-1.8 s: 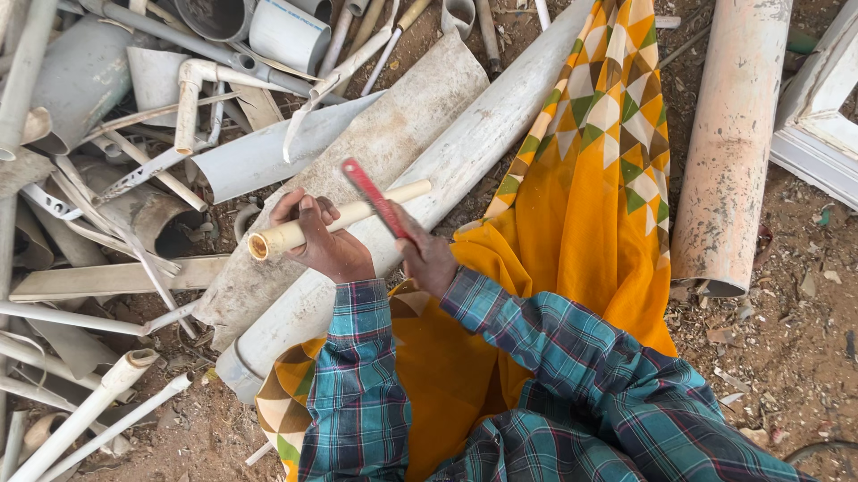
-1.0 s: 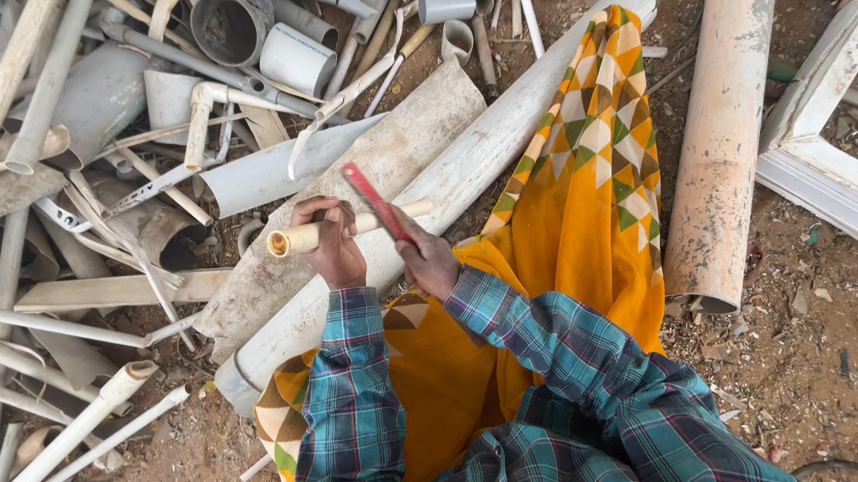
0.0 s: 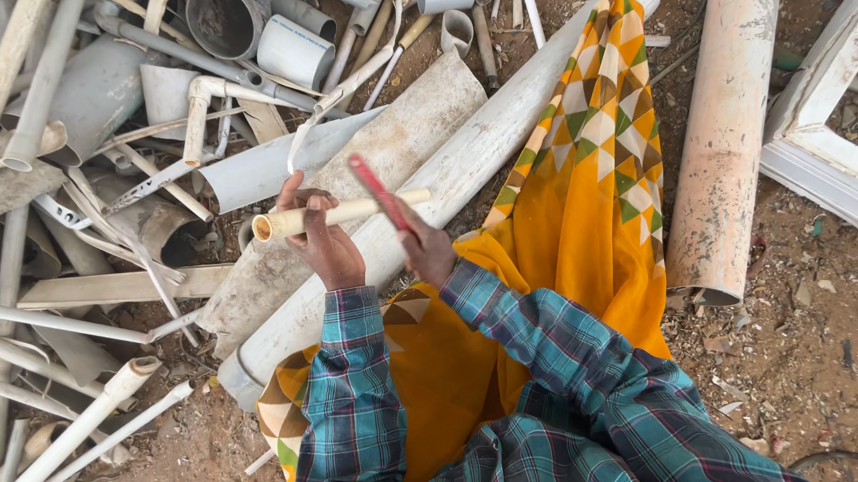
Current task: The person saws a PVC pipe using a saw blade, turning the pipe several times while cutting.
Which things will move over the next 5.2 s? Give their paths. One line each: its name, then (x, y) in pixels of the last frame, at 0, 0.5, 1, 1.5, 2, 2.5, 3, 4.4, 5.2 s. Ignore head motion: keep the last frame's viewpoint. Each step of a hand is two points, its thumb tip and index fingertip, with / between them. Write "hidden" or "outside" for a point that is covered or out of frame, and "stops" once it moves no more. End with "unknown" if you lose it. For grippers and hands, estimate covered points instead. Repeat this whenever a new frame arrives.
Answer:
short cream PVC pipe: (342, 212) (334, 225) (334, 226) (345, 227) (342, 229) (335, 230) (336, 236) (328, 229) (327, 230)
red saw blade: (382, 197) (402, 207) (423, 206) (440, 209) (430, 209) (398, 222) (392, 220) (450, 216) (372, 220)
left hand: (315, 202)/(294, 182) (293, 207)/(277, 192) (298, 214)/(291, 203) (325, 214)/(319, 204) (311, 213)/(303, 207) (287, 215)/(287, 217) (286, 221)/(287, 223) (287, 213)/(285, 210) (284, 225)/(278, 222)
right hand: (409, 234)/(406, 199) (416, 234)/(413, 198) (434, 226)/(433, 194) (443, 227)/(443, 199) (438, 228)/(435, 199) (420, 231)/(418, 198) (412, 232)/(412, 193) (453, 249)/(456, 215) (402, 249)/(396, 214)

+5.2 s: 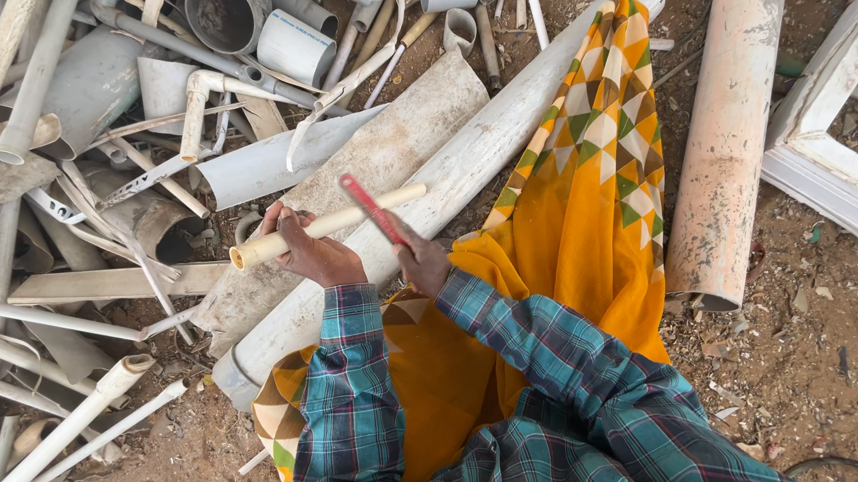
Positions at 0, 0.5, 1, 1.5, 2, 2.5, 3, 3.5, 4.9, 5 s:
short cream PVC pipe: (328, 224) (331, 225) (326, 226) (334, 224) (336, 223) (342, 227) (334, 222) (351, 215) (343, 211) (332, 215)
red saw blade: (374, 213) (404, 204) (429, 204) (445, 211) (432, 199) (407, 210) (366, 217) (383, 206) (403, 197) (437, 193)
left hand: (285, 218)/(278, 215) (295, 212)/(288, 210) (283, 215)/(278, 214) (289, 215)/(283, 213) (305, 208)/(297, 205) (302, 209)/(296, 206) (292, 211)/(282, 211) (335, 205)/(329, 195) (310, 189)/(308, 182) (295, 194)/(293, 185)
right hand: (405, 242)/(398, 207) (417, 227)/(417, 192) (438, 231)/(438, 198) (450, 232)/(455, 204) (439, 229)/(444, 200) (420, 235)/(424, 203) (397, 249)/(394, 214) (404, 246)/(401, 205) (420, 228)/(416, 193) (444, 218)/(451, 187)

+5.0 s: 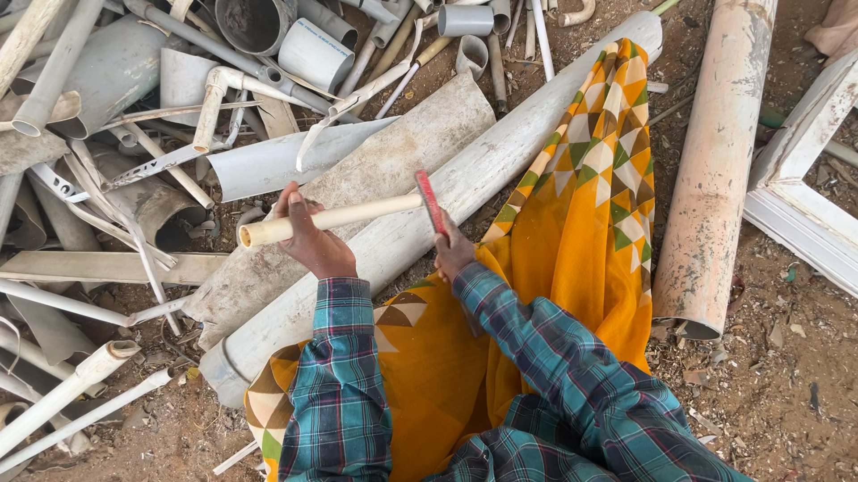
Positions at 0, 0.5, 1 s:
left hand: (299, 194)/(297, 186) (299, 206)/(294, 199) (293, 213)/(288, 210)
right hand: (436, 232)/(445, 203) (441, 235)/(446, 209) (433, 238)/(435, 218)

